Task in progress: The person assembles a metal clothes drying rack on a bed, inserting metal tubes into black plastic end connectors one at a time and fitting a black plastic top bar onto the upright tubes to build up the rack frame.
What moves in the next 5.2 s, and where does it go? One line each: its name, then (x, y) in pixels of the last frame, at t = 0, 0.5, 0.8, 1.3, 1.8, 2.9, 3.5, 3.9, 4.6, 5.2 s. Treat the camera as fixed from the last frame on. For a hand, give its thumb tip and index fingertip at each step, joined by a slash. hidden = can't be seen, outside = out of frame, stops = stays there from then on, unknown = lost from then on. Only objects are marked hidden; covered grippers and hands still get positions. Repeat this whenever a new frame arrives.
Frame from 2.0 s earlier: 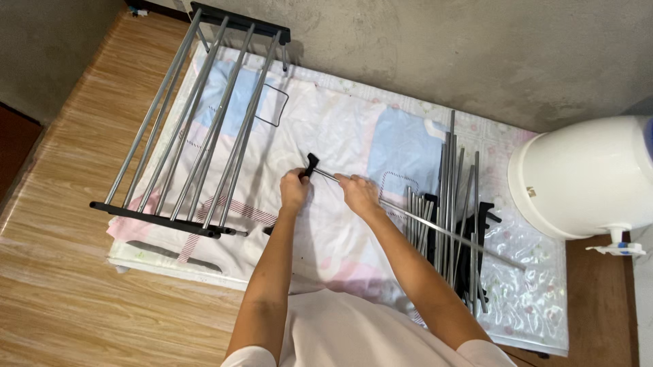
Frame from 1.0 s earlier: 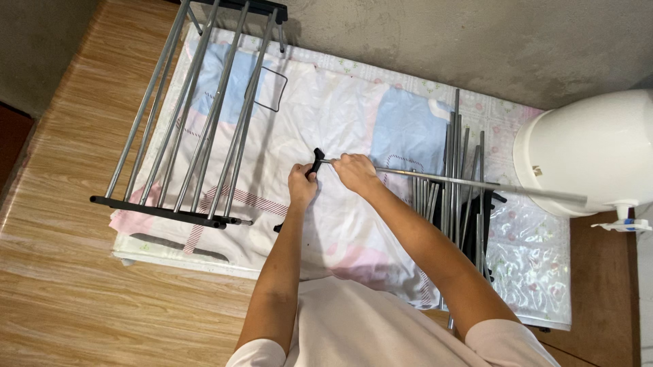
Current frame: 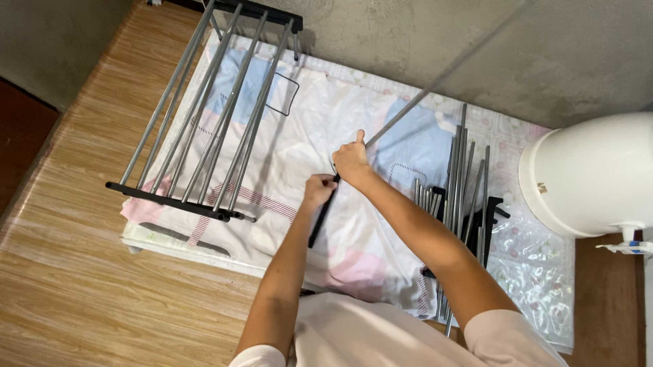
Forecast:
black plastic end connector bar: (323, 210) (350, 222) (351, 224) (354, 229) (355, 229) (342, 214) (323, 206) stops
long silver metal tube: (426, 90) (416, 98) (466, 128) (383, 99) (384, 107) (461, 111) (388, 127) (386, 138) stops
left hand: (338, 181)/(337, 176) (344, 184)/(361, 153) (373, 194)/(383, 168) (362, 166)/(370, 143) (371, 163)/(376, 152) (345, 188)/(343, 189) (324, 185)/(317, 193) (362, 198)/(346, 178) (438, 225)/(433, 215) (415, 221)/(417, 211)
right hand: (342, 160)/(343, 162) (347, 186)/(342, 178) (407, 154)/(418, 148) (364, 166)/(366, 161) (372, 169)/(371, 163) (386, 147)/(389, 140) (353, 206)/(351, 200) (387, 209)/(388, 202) (460, 239)/(472, 229) (428, 198)/(431, 190)

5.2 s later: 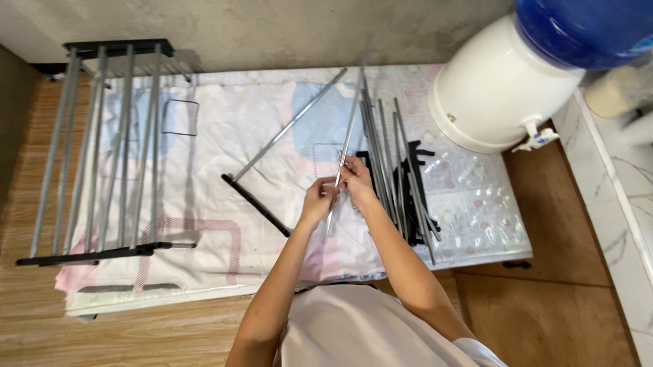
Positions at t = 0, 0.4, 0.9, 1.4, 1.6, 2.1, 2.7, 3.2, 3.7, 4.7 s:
black plastic end connector bar: (259, 207) (259, 207) (257, 209) (256, 213) (275, 213) (275, 215) (283, 184) (274, 175) (274, 179) (269, 179)
long silver metal tube: (290, 124) (290, 124) (287, 125) (279, 122) (275, 108) (275, 106) (231, 92) (202, 100) (187, 104) (193, 96)
long silver metal tube: (348, 139) (348, 117) (361, 128) (345, 126) (364, 123) (360, 134) (371, 118) (360, 111) (344, 97) (237, 80)
left hand: (336, 188)/(337, 179) (274, 187)/(274, 186) (251, 203)/(255, 198) (250, 215)/(255, 205) (267, 217)/(270, 205) (243, 188)/(239, 159) (246, 173)/(242, 161) (242, 189)/(239, 178) (234, 190)/(234, 177) (227, 183)/(228, 175)
right hand: (337, 162)/(336, 154) (291, 167)/(291, 167) (291, 168)/(295, 161) (286, 167)/(290, 162) (288, 158)/(294, 155) (289, 163)/(295, 160) (293, 161)/(306, 153) (285, 161)/(294, 151) (275, 164)/(281, 155) (248, 165)/(247, 160)

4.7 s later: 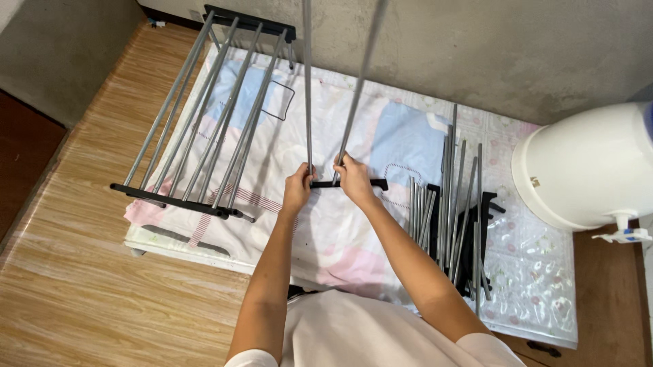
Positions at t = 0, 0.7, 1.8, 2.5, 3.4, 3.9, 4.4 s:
long silver metal tube: (308, 87) (311, 92) (311, 92) (305, 90) (332, 101) (323, 97) (311, 89)
long silver metal tube: (359, 87) (376, 106) (356, 96) (350, 93) (364, 87) (362, 95) (356, 92)
left hand: (309, 175)/(313, 169) (348, 164)/(346, 151) (341, 156)/(338, 148) (311, 153)/(310, 145) (322, 147)/(320, 138) (321, 149)/(321, 140) (322, 155)/(318, 145)

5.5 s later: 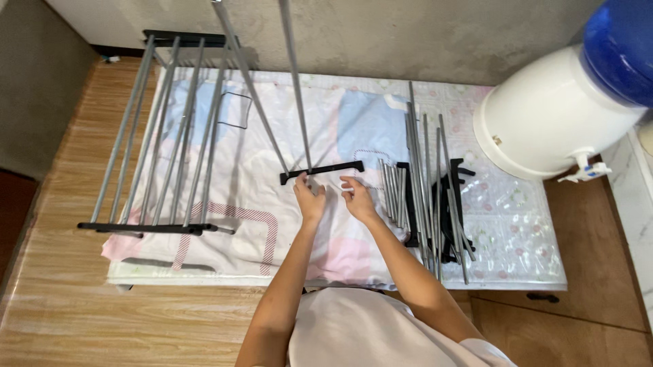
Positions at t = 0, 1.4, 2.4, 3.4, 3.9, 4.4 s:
long silver metal tube: (252, 88) (252, 88) (252, 88) (252, 88) (264, 85) (273, 87)
long silver metal tube: (296, 82) (296, 82) (296, 82) (296, 82) (289, 78) (310, 85)
long silver metal tube: hidden hidden (425, 168) (361, 114) (386, 123) (426, 113)
left hand: (323, 183)/(303, 168) (342, 198)/(336, 175) (407, 200)/(389, 181) (323, 171)/(316, 165) (312, 149)/(297, 128) (314, 165)/(315, 149)
right hand: (342, 190)/(338, 172) (353, 196)/(351, 186) (426, 200)/(431, 193) (331, 194)/(336, 193) (332, 181)/(338, 177) (345, 169)/(353, 161)

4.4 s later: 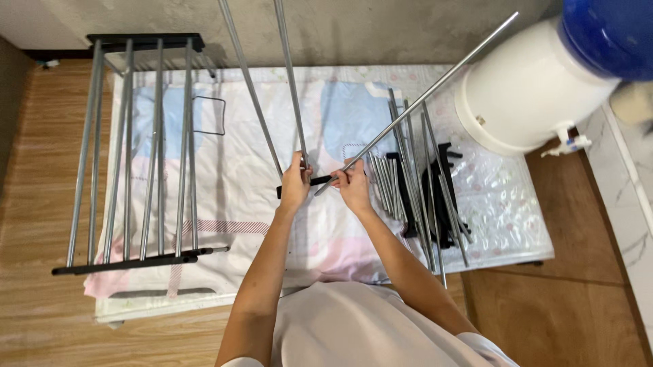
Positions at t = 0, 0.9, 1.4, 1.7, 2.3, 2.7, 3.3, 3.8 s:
long silver metal tube: (251, 90) (253, 100) (257, 103) (250, 94) stops
long silver metal tube: (416, 104) (418, 86) (362, 96) (371, 86) (344, 91) (329, 92) (332, 109) (345, 99)
left hand: (306, 169)/(305, 152) (301, 181)/(299, 165) (301, 181)/(300, 166) (302, 186)/(298, 172) (338, 168)/(337, 156) (334, 163)/(333, 159) (334, 168)/(333, 165) (337, 172)/(335, 164)
right hand: (338, 170)/(346, 161) (343, 169)/(347, 162) (337, 173)/(336, 162) (334, 175)/(335, 167) (335, 175)/(333, 168) (333, 177)/(330, 167) (330, 182)/(329, 173) (331, 183)/(333, 168)

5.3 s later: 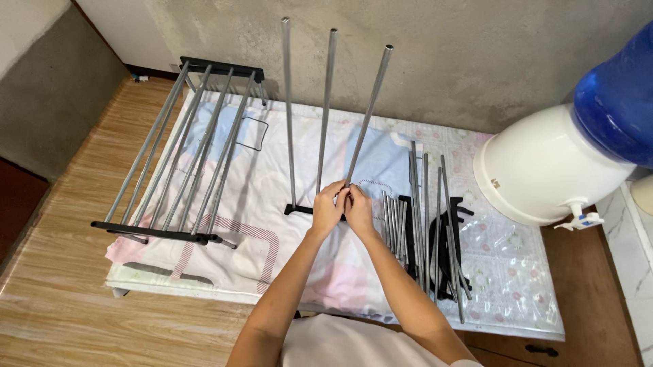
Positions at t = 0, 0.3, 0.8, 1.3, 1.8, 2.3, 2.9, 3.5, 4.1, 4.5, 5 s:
black plastic end connector bar: (325, 213) (327, 213) (327, 241) (322, 257) (325, 258) (325, 258) (325, 258) (325, 258) (323, 260) (322, 247) (312, 207)
long silver metal tube: (290, 112) (287, 111) (305, 128) (311, 177) (312, 175) (312, 175) (312, 175) (312, 175) (310, 176) (295, 144) (276, 111)
long silver metal tube: (325, 119) (323, 117) (336, 129) (333, 180) (334, 179) (334, 179) (334, 179) (334, 179) (333, 180) (321, 143) (305, 115)
long silver metal tube: (365, 127) (361, 126) (367, 132) (353, 184) (354, 183) (354, 183) (354, 183) (354, 183) (350, 185) (345, 146) (336, 120)
long silver metal tube: hidden hidden hidden hidden hidden (430, 235) (412, 213) (396, 199) (386, 184) (408, 163) (425, 133)
left hand: (346, 189)/(346, 180) (347, 193)/(346, 184) (353, 209)/(351, 207) (347, 220)/(345, 217) (371, 230)/(371, 213) (406, 252)/(410, 229) (362, 224)/(355, 210) (351, 232)/(340, 212) (346, 231)/(341, 215) (342, 217)/(334, 198) (333, 192)/(326, 184)
right hand: (347, 193)/(348, 191) (345, 202)/(346, 195) (352, 230)/(355, 218) (345, 241)/(348, 232) (397, 238)/(394, 230) (426, 245)/(432, 231) (409, 216)/(410, 211) (381, 213)/(386, 210) (371, 208)/(377, 204) (379, 196)/(387, 192) (372, 181)/(380, 175)

